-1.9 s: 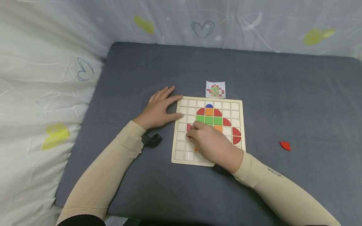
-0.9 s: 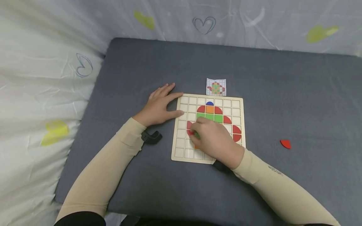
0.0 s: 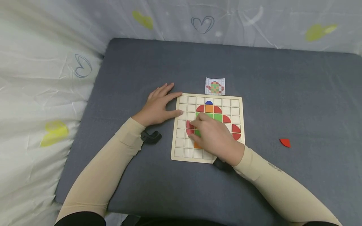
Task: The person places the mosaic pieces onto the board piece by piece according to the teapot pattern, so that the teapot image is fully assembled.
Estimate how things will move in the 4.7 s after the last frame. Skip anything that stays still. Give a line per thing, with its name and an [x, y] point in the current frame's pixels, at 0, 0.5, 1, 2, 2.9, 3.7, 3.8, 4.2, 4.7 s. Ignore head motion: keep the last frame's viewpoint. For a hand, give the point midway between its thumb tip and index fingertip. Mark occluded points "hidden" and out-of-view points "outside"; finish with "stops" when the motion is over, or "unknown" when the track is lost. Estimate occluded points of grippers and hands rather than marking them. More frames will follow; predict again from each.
red quarter-circle mosaic piece: [286, 143] [286, 143] [286, 143] hidden [266, 125] [212, 109] [206, 109] [185, 117] [181, 125]
right hand: [188, 130] [192, 128] [222, 126] [281, 134] [260, 126] [209, 111] [202, 111] [183, 116] [179, 123]

